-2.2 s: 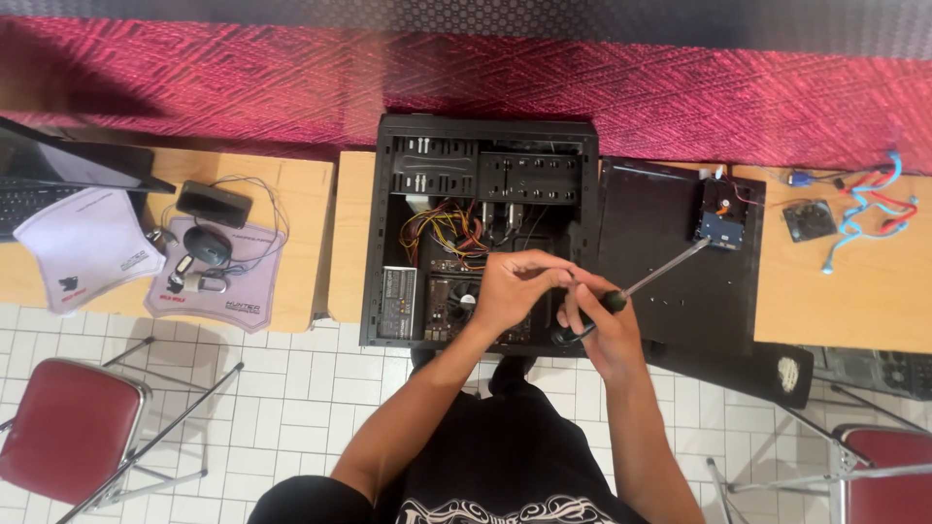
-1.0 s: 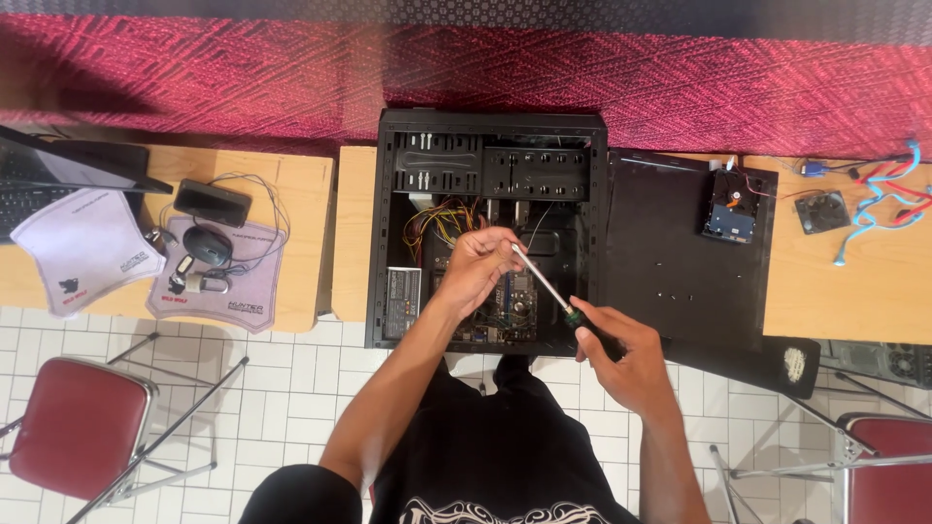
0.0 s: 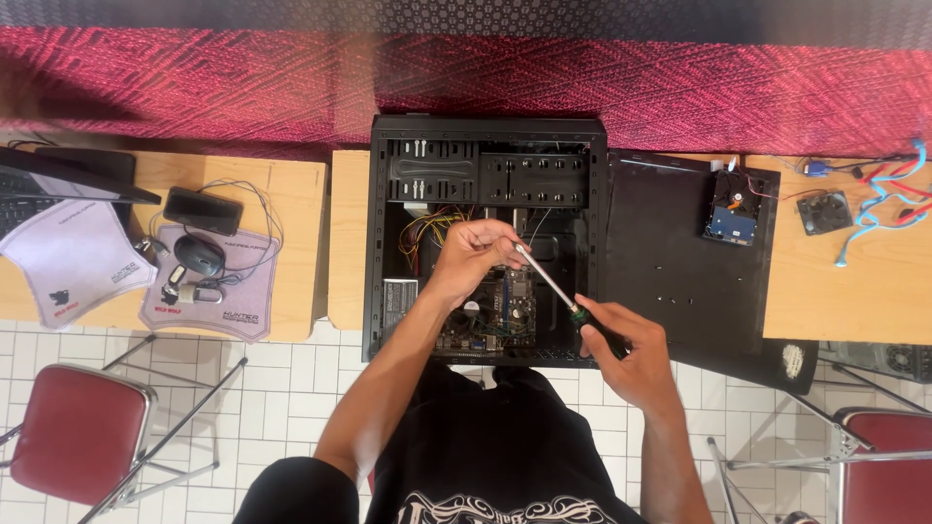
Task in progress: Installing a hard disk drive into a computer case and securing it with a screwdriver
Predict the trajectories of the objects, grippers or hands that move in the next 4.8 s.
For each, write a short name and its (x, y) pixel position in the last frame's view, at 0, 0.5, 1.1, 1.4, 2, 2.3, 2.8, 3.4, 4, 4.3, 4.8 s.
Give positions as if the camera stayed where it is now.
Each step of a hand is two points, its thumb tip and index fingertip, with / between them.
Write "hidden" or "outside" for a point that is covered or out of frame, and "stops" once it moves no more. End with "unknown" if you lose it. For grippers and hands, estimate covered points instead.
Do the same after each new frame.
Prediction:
screwdriver with black and green handle: (572, 306) (583, 311) (567, 306) (590, 272) (574, 177) (569, 172) (548, 150) (545, 142) (554, 142) (594, 170) (603, 239)
small metal screw: (518, 246) (523, 257) (530, 247) (558, 206) (524, 165) (520, 165) (522, 163) (523, 163) (522, 164) hidden hidden
left hand: (515, 237)/(519, 238) (524, 257)/(525, 252) (527, 244)/(532, 241) (538, 219)/(540, 187) (528, 219)/(517, 150) (530, 217)/(519, 151) (530, 218)/(522, 152) (530, 220)/(522, 151) (529, 220)/(522, 151) (533, 199)/(531, 150) (538, 219)/(540, 213)
right hand: (586, 328)/(576, 299) (597, 336)/(589, 308) (585, 324)/(571, 321) (597, 299)/(599, 284) (591, 186)/(594, 180) (590, 178)/(591, 170) (557, 157)/(561, 152) (559, 145)/(559, 143) (546, 154)/(581, 136) (609, 170)/(612, 165) (624, 245)/(620, 239)

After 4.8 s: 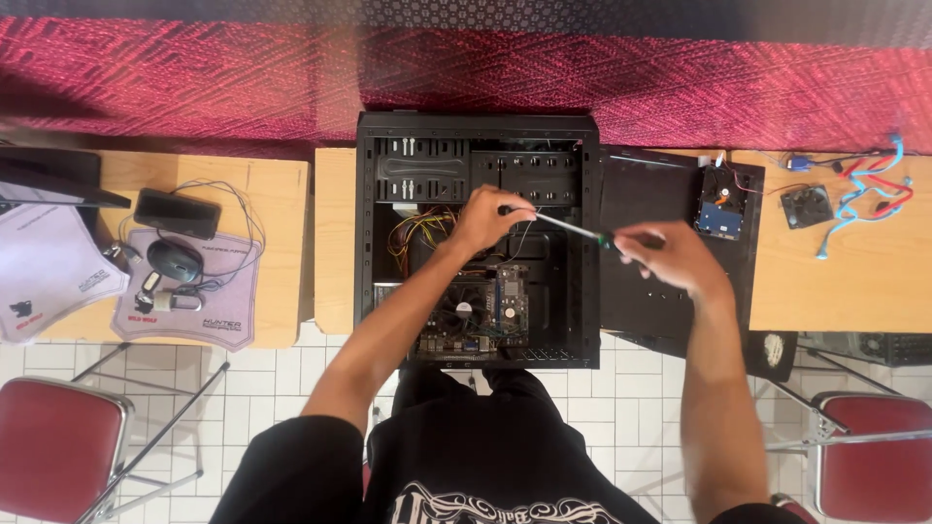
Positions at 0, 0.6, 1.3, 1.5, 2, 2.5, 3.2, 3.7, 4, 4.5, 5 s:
screwdriver with black and green handle: (599, 237) (637, 292) (714, 275) (751, 281) (757, 264) (752, 258) (579, 274) (579, 273) (539, 307) (542, 314) (543, 316)
small metal screw: hidden hidden hidden hidden hidden hidden (531, 301) (528, 300) (495, 253) (495, 262) (491, 269)
left hand: (533, 218)/(534, 212) (577, 318)/(584, 298) (553, 326)/(559, 308) (546, 324)/(549, 311) (548, 319)/(550, 316) (542, 316)/(545, 314) (527, 296)/(532, 296) (526, 296)/(526, 292) (481, 251)/(494, 247) (488, 258)/(499, 256) (488, 262)/(495, 261)
right hand: (620, 243)/(615, 237) (579, 309)/(599, 320) (682, 267)/(682, 285) (725, 272)/(724, 278) (730, 266)/(736, 273) (724, 263)/(724, 261) (534, 303)/(557, 306) (534, 303)/(555, 305) (553, 318)/(539, 296) (552, 326)/(539, 308) (551, 329)/(541, 309)

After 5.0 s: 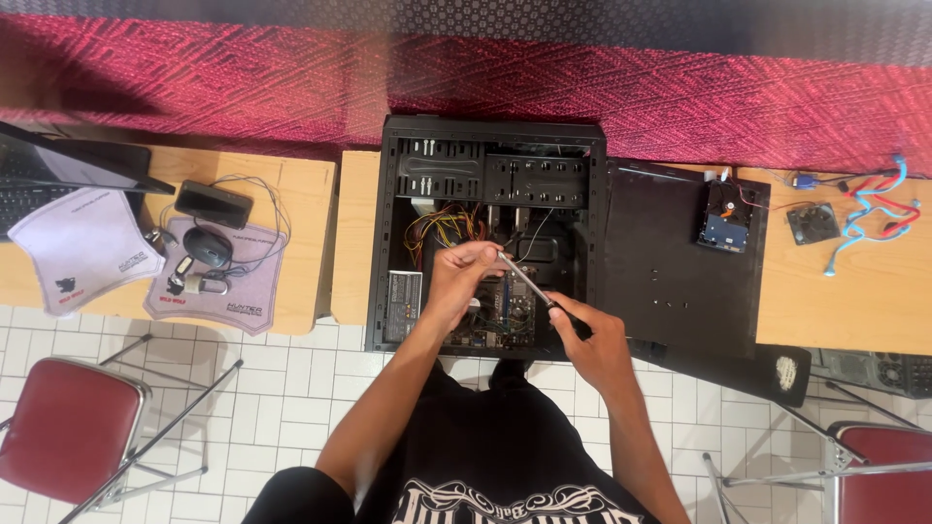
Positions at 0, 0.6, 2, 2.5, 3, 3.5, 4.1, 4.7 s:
screwdriver with black and green handle: (545, 297) (535, 311) (572, 175) (541, 144) (536, 137) (550, 134) (560, 142) (563, 146)
small metal screw: (498, 253) (495, 258) (528, 163) hidden hidden hidden hidden hidden
left hand: (495, 246)/(502, 247) (494, 251)/(498, 250) (522, 229)/(520, 153) stops
right hand: (551, 308)/(543, 290) (538, 347)/(551, 327) (588, 190)/(591, 176) (551, 138)/(543, 141) (535, 128)/(529, 108) (558, 96)/(569, 96) (564, 117)/(584, 111) (568, 164)/(582, 126)

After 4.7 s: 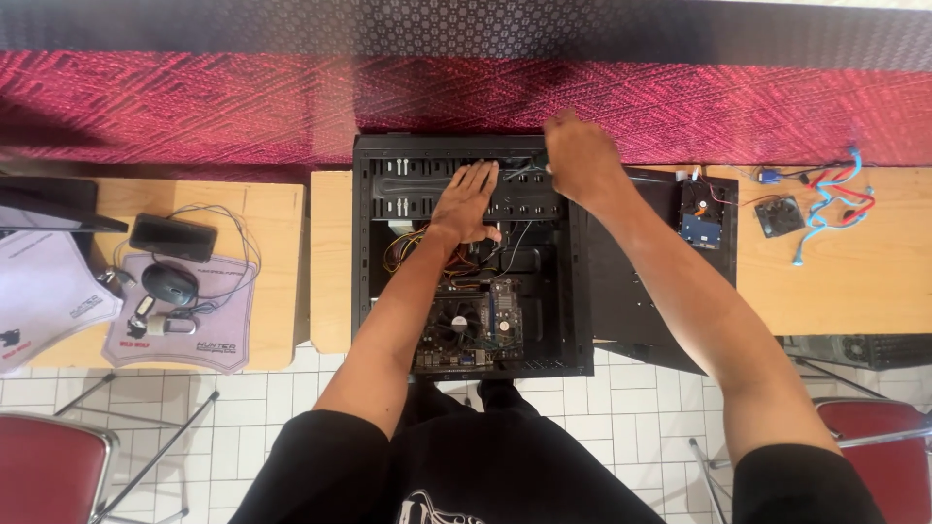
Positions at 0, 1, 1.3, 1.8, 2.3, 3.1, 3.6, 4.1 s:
screwdriver with black and green handle: (540, 162) (531, 151) (522, 157) (521, 157) (512, 155) (532, 151) (529, 153) (524, 160)
right hand: (546, 179)/(558, 140) (542, 162)/(542, 119) (517, 154)/(544, 156) (520, 136)/(523, 139) (518, 162)/(523, 162) (523, 155)/(540, 135) (529, 155)/(542, 147) (522, 158)/(553, 166)

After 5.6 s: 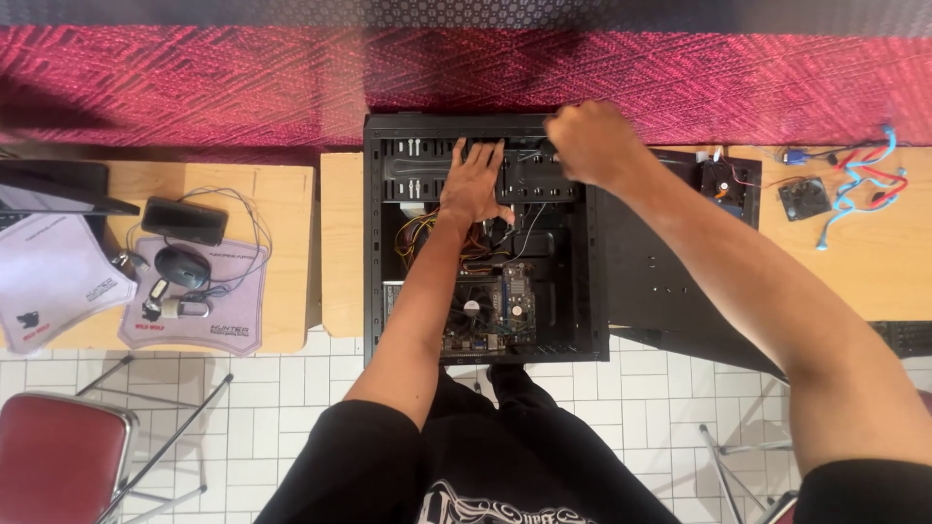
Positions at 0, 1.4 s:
screwdriver with black and green handle: (545, 147) (656, 254)
left hand: (517, 222)/(503, 140) (531, 237)/(531, 210)
right hand: (584, 140)/(580, 146) (655, 271)/(635, 277)

